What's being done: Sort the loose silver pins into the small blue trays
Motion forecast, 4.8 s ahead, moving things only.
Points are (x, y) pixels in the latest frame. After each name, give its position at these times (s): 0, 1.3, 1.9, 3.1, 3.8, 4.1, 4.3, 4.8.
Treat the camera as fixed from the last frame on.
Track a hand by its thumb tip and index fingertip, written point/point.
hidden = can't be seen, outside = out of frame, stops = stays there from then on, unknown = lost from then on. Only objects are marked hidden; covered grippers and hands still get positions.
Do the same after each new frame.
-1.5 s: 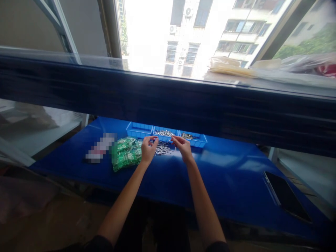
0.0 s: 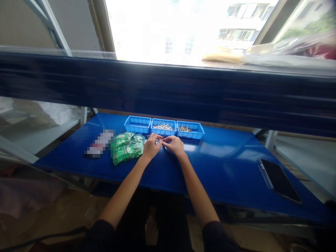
silver pin: (162, 142) (161, 134) (158, 136) (169, 130) hidden hidden hidden hidden
left hand: (161, 140)/(163, 139) (159, 134)/(158, 134) (158, 133)/(157, 133) (157, 136)/(158, 133) (158, 138)/(160, 135) (158, 138)/(160, 136) (158, 138)/(161, 136) (161, 142)/(163, 140)
right hand: (163, 143)/(164, 142) (164, 133)/(162, 132) (159, 138)/(158, 138) (170, 130)/(168, 128) (181, 134)/(182, 130) (180, 135)/(181, 131) (180, 135)/(181, 131) (168, 137)/(167, 135)

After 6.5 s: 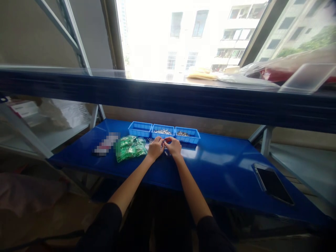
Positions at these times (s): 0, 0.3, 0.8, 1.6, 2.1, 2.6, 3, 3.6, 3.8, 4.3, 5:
right hand: (165, 141)/(165, 140) (166, 139)/(166, 138) (165, 139)/(167, 137) (165, 136)/(166, 133) (164, 137)/(164, 134) (163, 138)/(162, 136) (161, 140)/(160, 139) (163, 139)/(162, 139) (160, 141)/(160, 142) (159, 143)/(158, 143) (158, 142)/(157, 142)

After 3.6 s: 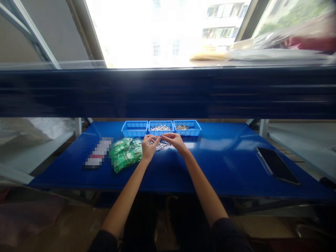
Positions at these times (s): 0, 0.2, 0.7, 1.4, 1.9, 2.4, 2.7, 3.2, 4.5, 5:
silver pin: (161, 137) (159, 139) (159, 139) (163, 139) (162, 136) (168, 136) (171, 137) (175, 135) (164, 143) (159, 137)
left hand: (160, 138)/(159, 138) (160, 137)/(158, 137) (159, 137)/(158, 137) (162, 140)/(161, 138) (161, 139)/(160, 137) (167, 141)/(166, 140) (176, 150)/(176, 145) (180, 158)/(183, 151) (163, 147)/(165, 147) (160, 138)/(160, 137)
right hand: (162, 137)/(161, 137) (160, 141)/(159, 141) (158, 142)/(157, 142) (158, 142)/(156, 141) (161, 137)/(159, 137) (170, 130)/(169, 132) (172, 129)/(171, 133) (174, 127)/(175, 131) (165, 134)/(164, 139) (162, 133)/(161, 136)

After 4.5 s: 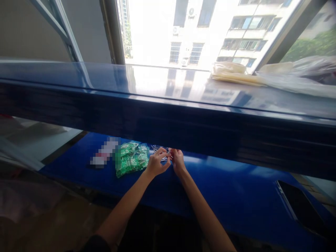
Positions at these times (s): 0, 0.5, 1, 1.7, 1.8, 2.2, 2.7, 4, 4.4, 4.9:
silver pin: (170, 153) (165, 147) (162, 145) (173, 141) (175, 139) hidden hidden hidden hidden hidden
silver pin: hidden hidden hidden hidden hidden hidden hidden (177, 154) (174, 153) (169, 147)
left hand: (168, 157)/(170, 157) (166, 148)/(166, 147) (161, 145)/(163, 145) (161, 148)/(161, 143) (159, 149)/(160, 143) (161, 151)/(165, 149) (159, 149)/(163, 151) (175, 165)/(177, 167) (171, 159)/(173, 161) (168, 150)/(167, 146)
right hand: (171, 145)/(170, 148) (169, 143)/(168, 146) (164, 146)/(162, 148) (174, 141)/(172, 140) (174, 140)/(173, 138) (173, 144)/(172, 141) (173, 152)/(171, 150) (177, 154)/(179, 151) (174, 154)/(175, 154) (170, 145)/(170, 147)

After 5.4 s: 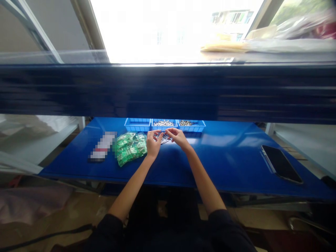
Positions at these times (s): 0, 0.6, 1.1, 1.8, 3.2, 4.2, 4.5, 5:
silver pin: (164, 132) (162, 134) (165, 133) (172, 128) hidden hidden hidden hidden
silver pin: hidden hidden hidden hidden (169, 134) (173, 126) hidden hidden
left hand: (163, 133)/(160, 132) (161, 133)/(160, 132) (166, 136)/(164, 136) (165, 137)/(163, 134) (164, 136)/(165, 136) (164, 137)/(165, 139) stops
right hand: (165, 131)/(165, 132) (162, 136)/(161, 138) (165, 131)/(165, 133) (172, 127)/(171, 127) (170, 136)/(169, 134) (172, 127)/(172, 124) stops

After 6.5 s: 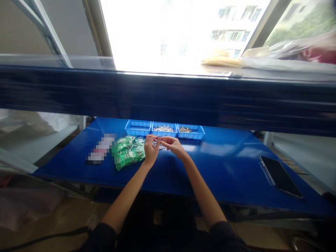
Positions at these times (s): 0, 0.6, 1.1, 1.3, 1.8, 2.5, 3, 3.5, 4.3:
silver pin: (160, 139) (160, 139) (162, 137) (161, 137) (160, 138) (172, 133) hidden hidden hidden
left hand: (161, 138)/(159, 138) (162, 139)/(160, 138) (161, 138)/(159, 134) (161, 138)/(160, 136) (159, 137)/(158, 136) (166, 143)/(165, 143) (169, 144)/(168, 145) (164, 142)/(162, 141) (166, 146)/(166, 143)
right hand: (161, 141)/(159, 139) (161, 141)/(161, 142) (164, 136)/(163, 137) (162, 139)/(161, 139) (161, 139)/(160, 140) (172, 133)/(171, 135) (172, 132)/(172, 134) (173, 129)/(171, 131) (170, 142)/(170, 141)

